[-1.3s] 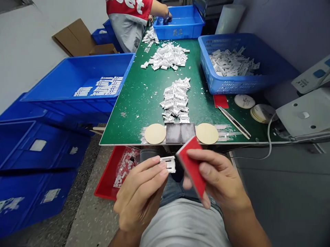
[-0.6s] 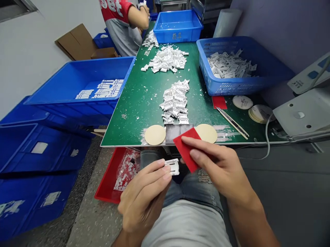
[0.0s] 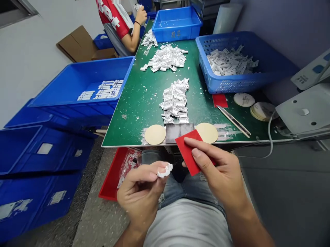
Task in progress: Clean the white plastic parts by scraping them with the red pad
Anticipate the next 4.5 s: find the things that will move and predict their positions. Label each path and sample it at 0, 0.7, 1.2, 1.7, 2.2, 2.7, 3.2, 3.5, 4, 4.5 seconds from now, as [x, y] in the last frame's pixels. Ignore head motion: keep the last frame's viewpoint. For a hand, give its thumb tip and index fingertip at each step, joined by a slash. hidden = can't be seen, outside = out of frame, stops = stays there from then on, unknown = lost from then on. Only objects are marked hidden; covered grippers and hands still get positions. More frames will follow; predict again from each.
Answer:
red sanding pad: [191, 151] [187, 165] [231, 153] [235, 162] [199, 198] [196, 141] [183, 132] [181, 148] [170, 158] [194, 136]
white plastic part: [165, 171] [175, 177] [214, 109] hidden hidden hidden hidden hidden hidden hidden
white plastic part: hidden hidden hidden hidden [177, 159] [155, 152] [155, 158] [154, 166] [165, 174] [159, 165]
left hand: [164, 173]/[154, 181] [173, 167]/[176, 163] [229, 95]/[215, 101] [194, 73]/[189, 71] [175, 155]/[177, 148] [160, 155]/[143, 139] [159, 166]/[110, 157] [163, 165]/[137, 151] [164, 174]/[162, 168] [156, 167]/[152, 156]
right hand: [192, 150]/[185, 140] [199, 168]/[184, 162] [236, 149]/[226, 143] [240, 158]/[229, 152] [200, 173]/[186, 170] [200, 141]/[193, 133] [182, 142]/[180, 134] [182, 151]/[176, 143] [178, 151]/[171, 147] [198, 139]/[192, 132]

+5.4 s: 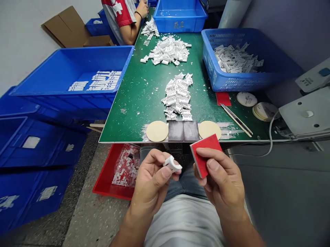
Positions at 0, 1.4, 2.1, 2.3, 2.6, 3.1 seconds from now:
red sanding pad: [207, 154] [236, 160] [194, 178] [187, 185] [195, 127] [189, 132]
white plastic part: hidden hidden [175, 170] [171, 170] [169, 174] [165, 159]
left hand: [172, 165]/[165, 161] [182, 95]/[187, 94] [176, 169]/[177, 162] [171, 170]/[176, 165] [167, 172]/[171, 164] [165, 168]/[126, 163]
right hand: [208, 158]/[198, 151] [237, 160]/[219, 155] [194, 178]/[179, 172] [182, 170]/[169, 162] [187, 139]/[179, 132] [189, 143]/[183, 132]

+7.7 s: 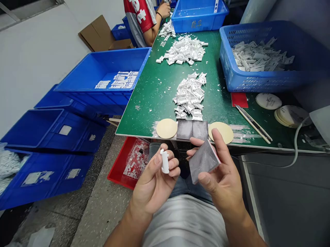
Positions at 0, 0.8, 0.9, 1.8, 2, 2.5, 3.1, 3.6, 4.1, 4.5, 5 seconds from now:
red sanding pad: [204, 161] [237, 137] [226, 191] [269, 186] [267, 179] [211, 162] [183, 163] [208, 149] [190, 128] [186, 151] [187, 153]
white plastic part: [164, 161] [198, 175] [202, 172] hidden hidden hidden hidden hidden hidden hidden hidden
white plastic part: hidden hidden hidden hidden hidden [178, 146] [174, 156] [165, 150] [167, 153] [167, 157] [169, 157]
left hand: [163, 154]/[162, 147] [201, 163]/[195, 161] [207, 165]/[200, 163] [223, 68]/[216, 64] [225, 55]/[218, 55] [177, 139]/[174, 134] [176, 151]/[173, 153] [168, 151]/[143, 136] [169, 156]/[137, 148] [173, 157]/[160, 158] [174, 159]/[163, 155]
right hand: [198, 172]/[214, 130] [225, 162]/[227, 146] [216, 176]/[217, 171] [300, 182]/[259, 161] [293, 181]/[258, 158] [216, 153]/[208, 142] [185, 157]/[170, 149] [214, 143]/[207, 140] [189, 134]/[184, 123] [177, 161]/[171, 156] [179, 160]/[174, 157]

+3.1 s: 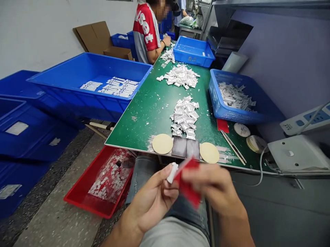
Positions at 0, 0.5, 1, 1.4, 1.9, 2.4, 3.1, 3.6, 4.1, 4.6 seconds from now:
red sanding pad: [189, 180] [206, 167] [191, 147] [189, 168] [189, 170] [196, 165] [214, 170] [202, 180] [202, 170] [204, 172]
white plastic part: [173, 172] [168, 165] [172, 169] [171, 174] [172, 173] [174, 176] [172, 175] [177, 182] [169, 172] [176, 179]
left hand: [174, 167]/[172, 168] [169, 167]/[149, 150] [172, 172]/[145, 162] [176, 174]/[164, 174] [177, 175]/[164, 171] [176, 178]/[167, 175] [176, 174]/[161, 157] [171, 186]/[160, 173] [170, 169]/[166, 163] [178, 181]/[170, 177]
right hand: [188, 174]/[178, 166] [211, 162]/[205, 158] [191, 152]/[185, 141] [179, 178]/[176, 173] [181, 176]/[177, 173] [192, 160]/[194, 149] [220, 169]/[214, 167] [193, 166]/[187, 156] [179, 185]/[184, 163] [182, 180]/[182, 172]

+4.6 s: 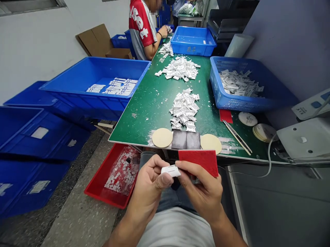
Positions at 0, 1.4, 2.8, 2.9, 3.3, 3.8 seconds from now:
red sanding pad: [199, 163] [204, 177] [200, 159] [202, 160] [200, 162] [208, 147]
white plastic part: [171, 171] [166, 177] [175, 179] [175, 174] [171, 177] [171, 176]
left hand: [171, 172]/[167, 170] [170, 177]/[164, 177] [169, 174]/[174, 169] [167, 174]/[173, 167] [166, 177]/[171, 171] [167, 181]/[173, 176]
right hand: [178, 172]/[176, 164] [209, 179]/[189, 173] [180, 170]/[176, 162] [185, 168]/[180, 161] [180, 172]/[175, 168] [197, 162]/[191, 153]

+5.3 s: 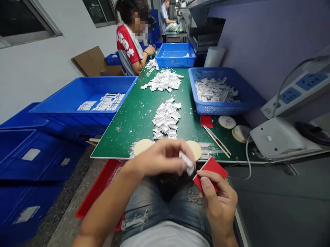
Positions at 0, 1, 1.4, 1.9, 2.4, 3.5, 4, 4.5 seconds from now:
red sanding pad: [210, 174] [206, 182] [192, 176] [150, 206] [158, 155] [156, 175] [162, 166] [161, 173]
white plastic part: hidden hidden [153, 145] [141, 190] [140, 189] hidden [130, 187] [131, 188]
left hand: [194, 163]/[197, 162] [189, 97]/[186, 96] [153, 145]/[154, 137] [137, 186]/[147, 187] [134, 189]/[144, 190] unknown
right hand: [202, 177]/[196, 176] [198, 183]/[191, 182] [193, 175]/[186, 174] [149, 217]/[139, 211] [149, 167]/[145, 158] [148, 172]/[145, 169] [148, 173]/[145, 163] [145, 190]/[136, 178]

